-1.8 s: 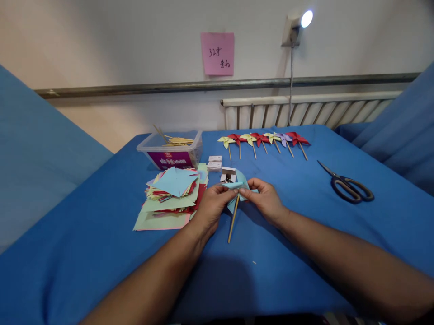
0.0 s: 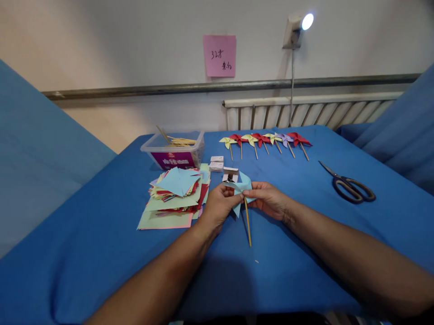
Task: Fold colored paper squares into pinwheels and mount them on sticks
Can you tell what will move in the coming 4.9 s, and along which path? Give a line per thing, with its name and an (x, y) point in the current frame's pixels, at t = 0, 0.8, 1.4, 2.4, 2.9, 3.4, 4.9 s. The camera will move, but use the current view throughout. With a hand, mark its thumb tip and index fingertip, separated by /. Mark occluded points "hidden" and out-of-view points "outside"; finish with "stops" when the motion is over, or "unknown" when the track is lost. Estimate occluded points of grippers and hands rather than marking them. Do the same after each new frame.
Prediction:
light blue paper pinwheel on a stick: (243, 190) (247, 185) (247, 185) (246, 184) (248, 180) (238, 173) (228, 166)
left hand: (247, 196)/(239, 189) (242, 186)/(244, 189) (233, 177)/(240, 185) (243, 189)/(241, 192) (252, 203)/(246, 199) (244, 193)/(240, 191) (237, 183)/(233, 183)
right hand: (244, 195)/(239, 191) (249, 184)/(243, 183) (247, 187)/(242, 184) (246, 183)/(245, 182) (252, 175)/(249, 178) (251, 175)/(252, 179) (229, 200)/(238, 196)

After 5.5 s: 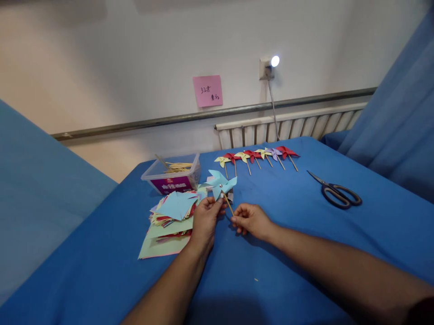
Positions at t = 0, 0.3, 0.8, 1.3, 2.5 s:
light blue paper pinwheel on a stick: (222, 188) (222, 188) (226, 185) (240, 169) (227, 162)
left hand: (225, 198)/(221, 201) (229, 201)/(224, 204) (232, 204)/(225, 202) (237, 209)/(233, 207) (241, 220)/(242, 217)
right hand: (228, 219)/(235, 219) (228, 219)/(236, 219) (229, 216)/(236, 217) (243, 192)/(246, 198) (230, 173)/(232, 176)

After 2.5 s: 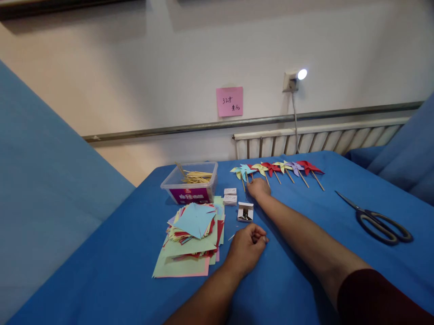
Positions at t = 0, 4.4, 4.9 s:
left hand: (264, 240)/(266, 237) (271, 245)/(270, 245) (254, 231)/(256, 232)
right hand: (248, 184)/(249, 187) (267, 221)/(275, 236) (257, 227)/(258, 231)

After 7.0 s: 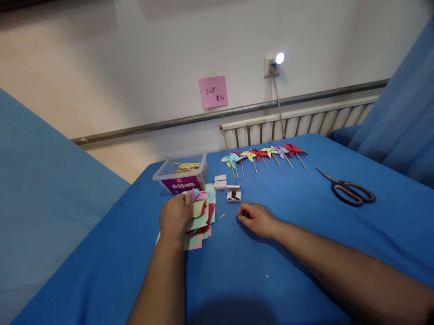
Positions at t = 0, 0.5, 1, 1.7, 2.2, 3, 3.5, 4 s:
light blue slit paper square: (191, 194) (190, 195) (193, 197) (170, 184) (240, 203) (239, 194) (235, 200) (221, 200)
left hand: (191, 193)/(191, 204) (193, 194)/(192, 207) (190, 201)/(193, 208) (173, 188)/(170, 184) (233, 198)/(229, 194) (234, 197)/(235, 195) (238, 199)/(236, 195) (229, 195)/(225, 189)
right hand: (240, 218)/(239, 220) (240, 218)/(239, 219) (240, 218)/(239, 219) (239, 217)/(238, 219) (244, 196)/(240, 197) (246, 194)/(244, 201) (242, 199)/(245, 203) (249, 205)/(247, 187)

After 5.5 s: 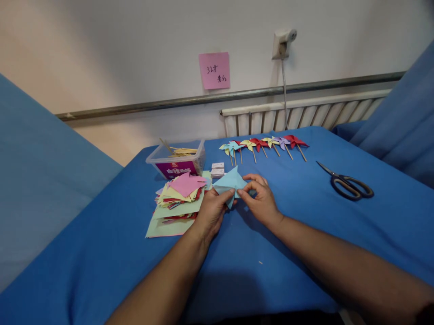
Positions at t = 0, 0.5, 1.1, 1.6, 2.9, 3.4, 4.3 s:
light blue slit paper square: (231, 184) (231, 184) (231, 185) (236, 191) (244, 180) (232, 176) (237, 179)
left hand: (238, 190)/(235, 184) (238, 190)/(235, 183) (238, 190)/(236, 184) (237, 194)/(235, 187) (248, 186)/(247, 183) (234, 179)/(233, 176) (242, 184)/(241, 184)
right hand: (239, 190)/(243, 195) (240, 190)/(243, 196) (239, 191)/(243, 196) (248, 180)/(251, 176) (247, 180)/(252, 177) (250, 186)/(253, 167) (245, 185)/(248, 188)

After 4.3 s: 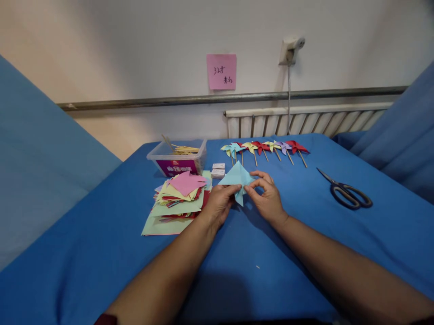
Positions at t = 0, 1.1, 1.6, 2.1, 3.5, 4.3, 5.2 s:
light blue slit paper square: (238, 181) (237, 181) (237, 181) (241, 183) (251, 185) (237, 179) (243, 183)
left hand: (244, 186)/(242, 186) (244, 187)/(242, 188) (243, 187)/(242, 188) (245, 191)/(245, 189) (250, 190)/(248, 188) (235, 181)/(232, 176) (245, 187)/(242, 184)
right hand: (247, 187)/(249, 190) (248, 188)/(249, 192) (247, 188)/(248, 192) (249, 186)/(252, 177) (249, 184)/(255, 179) (248, 193)/(244, 183) (246, 188)/(250, 193)

